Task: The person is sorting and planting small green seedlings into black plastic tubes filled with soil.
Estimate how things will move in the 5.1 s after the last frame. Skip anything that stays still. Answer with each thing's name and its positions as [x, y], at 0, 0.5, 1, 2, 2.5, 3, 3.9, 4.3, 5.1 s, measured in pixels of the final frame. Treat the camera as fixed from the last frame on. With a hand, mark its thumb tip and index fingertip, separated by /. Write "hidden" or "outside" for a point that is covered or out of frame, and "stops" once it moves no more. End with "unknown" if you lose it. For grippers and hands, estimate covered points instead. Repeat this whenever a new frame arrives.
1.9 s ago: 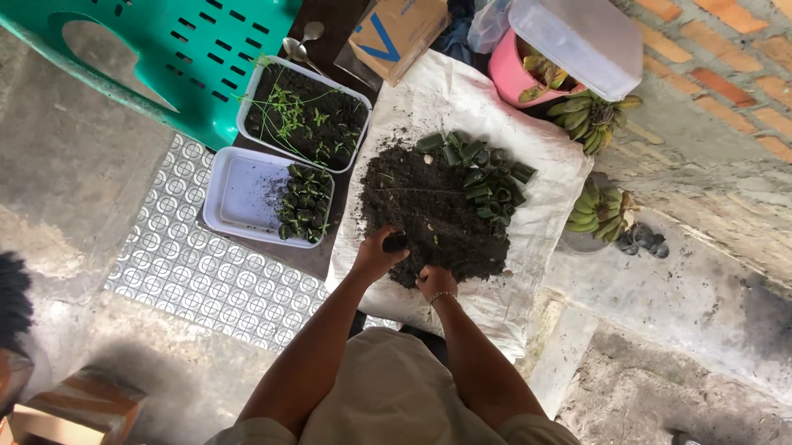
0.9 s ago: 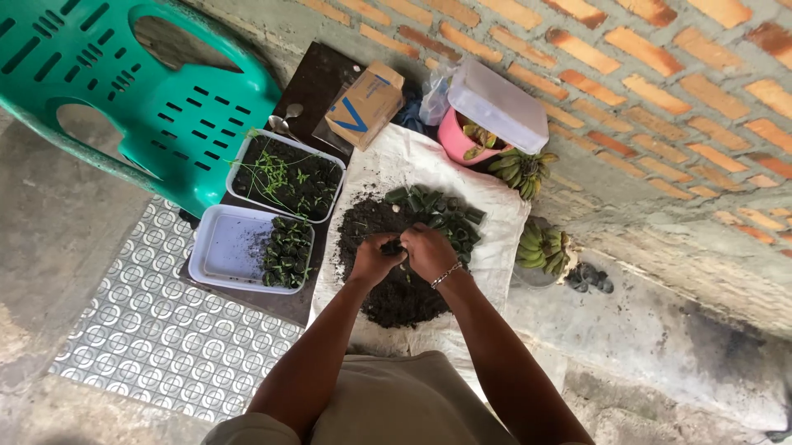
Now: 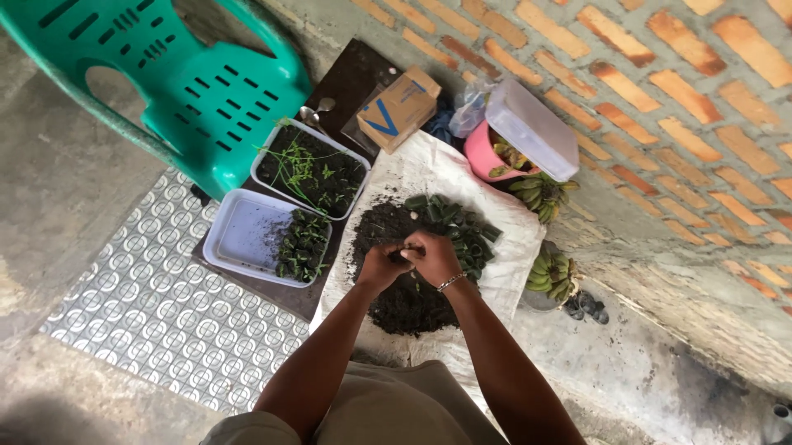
small dark planting tube: [398, 257] [386, 262] [379, 266] [397, 240] [413, 247] [415, 245] [414, 244] [417, 240] [443, 240]
small green seedling: hidden hidden [398, 222] [412, 232] [422, 235] [429, 234] [429, 226] [424, 224] [452, 229]
short thin stick: [406, 253] hidden hidden hidden hidden hidden [409, 289] stops
left hand: [413, 265]/[409, 251] [394, 271]/[387, 253] [385, 274]/[381, 257] [409, 249]/[406, 228] [425, 257]/[422, 233] [433, 256]/[430, 232] [430, 252]/[424, 235] [432, 251]/[422, 229] [448, 253]/[451, 227]
right hand: [402, 255]/[408, 245] [412, 209]/[407, 210] [397, 221]/[399, 215] [426, 232]/[431, 232] [436, 246]/[435, 240] [456, 249]/[457, 239] [441, 263]/[437, 250] [436, 275]/[431, 255] [463, 234]/[458, 228]

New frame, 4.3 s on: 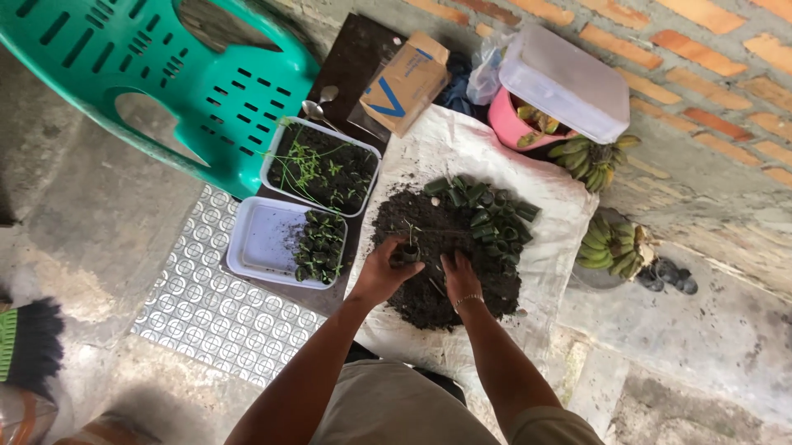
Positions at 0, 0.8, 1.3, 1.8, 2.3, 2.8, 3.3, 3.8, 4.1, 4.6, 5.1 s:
small dark planting tube: [405, 255] [418, 260] [433, 259] [429, 260] [428, 263] [422, 249] [420, 251] [418, 252] stops
small green seedling: [411, 235] [426, 250] [439, 245] [436, 246] [436, 244] [435, 242] [432, 243] [433, 234] [433, 234] hidden hidden
left hand: [421, 266]/[411, 240] [425, 277]/[425, 247] [438, 277]/[437, 248] [434, 278]/[437, 250] [434, 279]/[438, 254] [429, 268]/[423, 234] [428, 264]/[422, 236] [424, 262]/[419, 229] [421, 264]/[416, 236] [420, 266]/[418, 236] [423, 271]/[419, 247]
right hand: [452, 275]/[444, 253] [448, 248]/[445, 240] [453, 248]/[445, 237] [451, 244]/[439, 235] [447, 244]/[427, 235] [449, 234]/[436, 225] [442, 239]/[437, 236] [446, 267]/[429, 242] [438, 268]/[425, 240] [420, 252]/[428, 235] [426, 247]/[431, 240]

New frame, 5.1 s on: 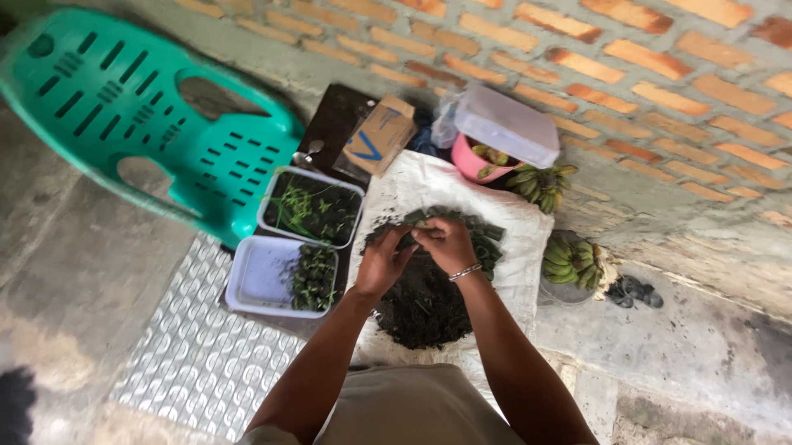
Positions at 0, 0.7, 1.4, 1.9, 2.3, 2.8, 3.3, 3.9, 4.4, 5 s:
small dark planting tube: [406, 241] [311, 265] [299, 256] [298, 249] stops
small dark planting tube: hidden hidden hidden [418, 219] [431, 212] [383, 279] [387, 283] [395, 280] stops
left hand: [414, 248]/[410, 226] [322, 265]/[309, 254] [296, 255]/[296, 241] [321, 253]/[322, 241] [385, 266]/[385, 261] [395, 278]/[391, 273] [400, 286]/[393, 278] [407, 283]/[399, 273] [403, 284]/[394, 272] [401, 283]/[395, 266]
right hand: [415, 233]/[418, 229] [404, 299]/[404, 294] [405, 300]/[406, 298] [434, 266]/[427, 251] [427, 217]/[423, 214] [416, 258]/[416, 239] [428, 270]/[430, 263] [408, 230]/[401, 222] [404, 271]/[402, 256] [425, 283]/[423, 276]

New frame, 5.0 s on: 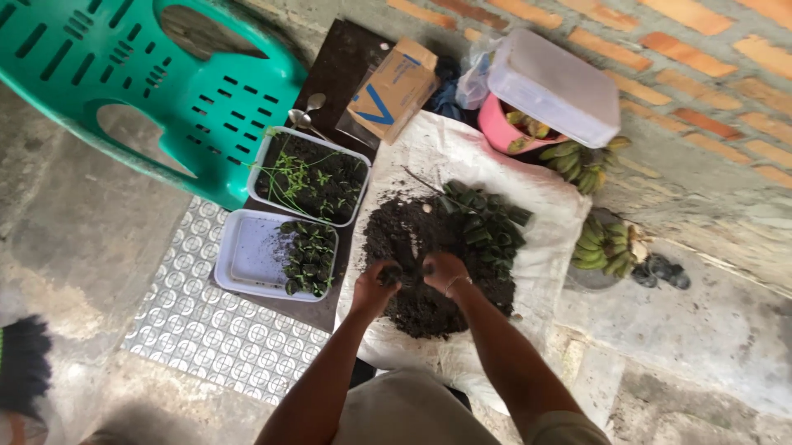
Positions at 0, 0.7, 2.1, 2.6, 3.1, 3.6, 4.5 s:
small dark planting tube: [389, 276] [413, 272] [409, 267] [402, 264] [408, 259] [391, 278] [373, 278]
left hand: [399, 285]/[393, 264] [422, 287]/[421, 265] [418, 282]/[417, 257] [416, 276]/[412, 259] [419, 277]/[415, 260] [403, 289]/[396, 274] [387, 289]/[380, 274]
right hand: [429, 274]/[426, 265] [422, 272]/[423, 259] [432, 274]/[421, 259] [426, 288]/[408, 262] [423, 280]/[421, 276] [456, 297]/[457, 301] [436, 303]/[432, 291]

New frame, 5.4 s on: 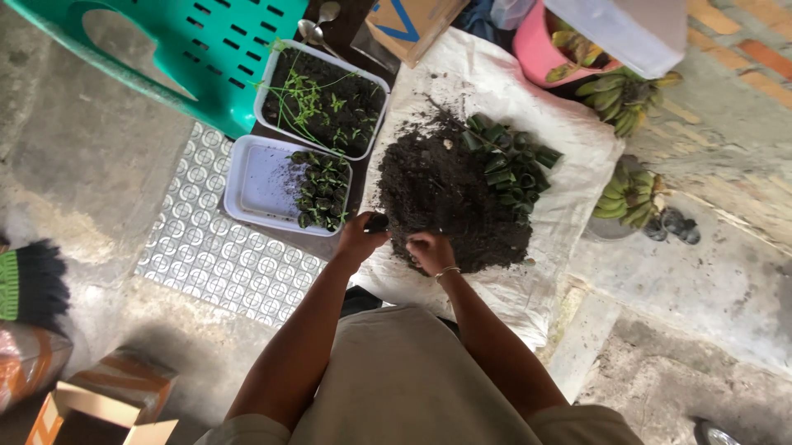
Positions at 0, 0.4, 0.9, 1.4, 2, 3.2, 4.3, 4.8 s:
small dark planting tube: [377, 222] [392, 218] [416, 219] [430, 211] [420, 202] [386, 234] [390, 221] [400, 212]
short thin stick: hidden hidden hidden hidden hidden [419, 247] [425, 227] [416, 208]
left hand: [389, 233]/[383, 220] [406, 229]/[400, 216] [428, 235]/[424, 218] [447, 225]/[441, 204] [441, 211]/[428, 195] [394, 244]/[386, 226] [400, 232]/[391, 213] [412, 221]/[409, 199]
right hand: [407, 244]/[406, 238] [432, 239]/[429, 234] [546, 230]/[551, 221] [466, 205]/[465, 196] [430, 214]/[434, 204] [435, 245]/[429, 247] [431, 219]/[430, 219] [418, 208]/[422, 204]

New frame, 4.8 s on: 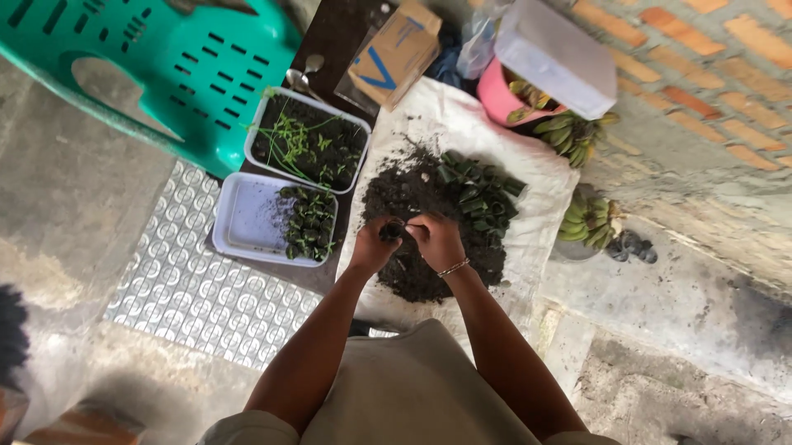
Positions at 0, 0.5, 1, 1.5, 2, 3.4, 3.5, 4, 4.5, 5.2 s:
small dark planting tube: [390, 232] [404, 230] [403, 229] [401, 227] [403, 227] [369, 241] [369, 246] [368, 241] [369, 235] [362, 233]
left hand: [401, 241]/[398, 221] [407, 237]/[410, 217] [411, 239]/[410, 218] [413, 236]/[413, 215] [413, 236]/[415, 214] [380, 244]/[379, 227] [377, 248]/[373, 233] [376, 247]/[372, 231] [375, 243]/[373, 225] [365, 241]/[366, 224]
right hand: [408, 226]/[412, 222] [421, 232]/[417, 228] [422, 233]/[417, 228] [417, 226]/[420, 228] [422, 231]/[418, 230] [390, 271]/[388, 272] [386, 274]/[385, 271] [382, 177]/[379, 174] [348, 161]/[349, 159] [342, 169]/[353, 171]

